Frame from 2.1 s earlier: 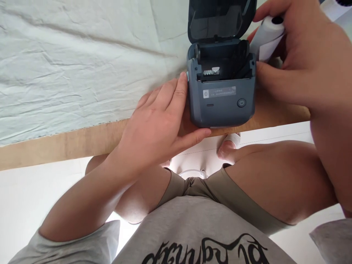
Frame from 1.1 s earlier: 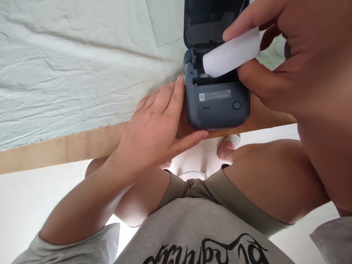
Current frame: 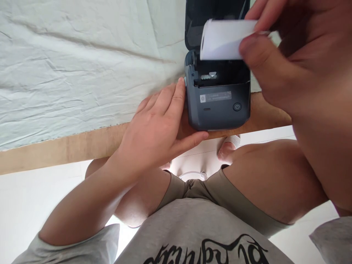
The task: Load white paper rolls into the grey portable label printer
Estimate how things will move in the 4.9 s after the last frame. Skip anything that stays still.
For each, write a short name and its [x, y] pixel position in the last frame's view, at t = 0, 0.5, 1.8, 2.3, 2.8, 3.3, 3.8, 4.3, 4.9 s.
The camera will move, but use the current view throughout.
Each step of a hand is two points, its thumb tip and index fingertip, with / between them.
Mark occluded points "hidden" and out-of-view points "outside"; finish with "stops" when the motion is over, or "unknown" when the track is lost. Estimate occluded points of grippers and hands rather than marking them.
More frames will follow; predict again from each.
white paper roll: [228, 40] [218, 70] [216, 79] [220, 83] [219, 83] hidden hidden hidden hidden
left hand: [208, 134]/[193, 87] [209, 134]/[193, 84] [203, 131]/[211, 86] [204, 132]/[210, 96] [205, 130]/[209, 96] [200, 131]/[204, 80] [196, 127]/[203, 81] [200, 130]/[194, 65] [198, 131]/[184, 73]
right hand: [237, 43]/[230, 43] [226, 60]/[230, 58] [231, 88]/[229, 90] unknown

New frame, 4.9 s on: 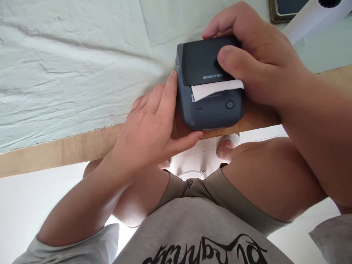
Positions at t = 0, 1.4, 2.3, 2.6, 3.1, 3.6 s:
left hand: [194, 130]/[177, 72] [197, 131]/[186, 82] [195, 130]/[185, 82] [194, 131]/[187, 82] [194, 132]/[186, 83] [201, 132]/[184, 80]
right hand: [223, 52]/[197, 42] [220, 55]/[196, 44] [220, 54]/[196, 40] [223, 54]/[197, 41] [227, 43]/[208, 43] [226, 39]/[212, 46]

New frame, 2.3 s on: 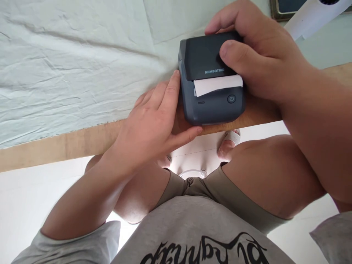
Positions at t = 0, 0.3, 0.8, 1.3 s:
right hand: [221, 50]/[198, 38] [224, 49]/[198, 38] [228, 39]/[209, 41] [228, 35]/[213, 43]

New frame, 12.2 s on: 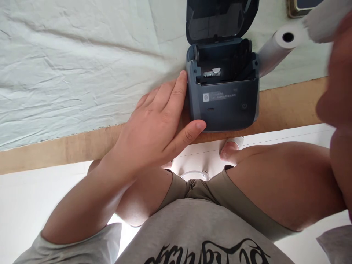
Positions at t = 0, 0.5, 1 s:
left hand: [219, 134]/[200, 73] [214, 130]/[198, 72] [211, 132]/[196, 83]

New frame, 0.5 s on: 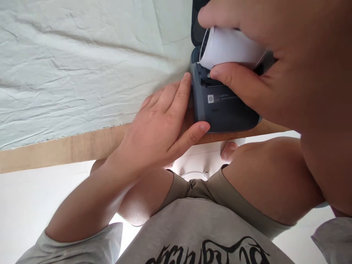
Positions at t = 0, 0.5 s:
left hand: [218, 131]/[202, 73] [215, 133]/[199, 84]

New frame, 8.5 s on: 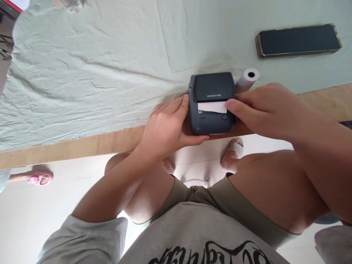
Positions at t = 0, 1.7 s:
left hand: [204, 135]/[194, 95] [200, 120]/[190, 93]
right hand: [221, 100]/[245, 119] [292, 34]/[273, 45]

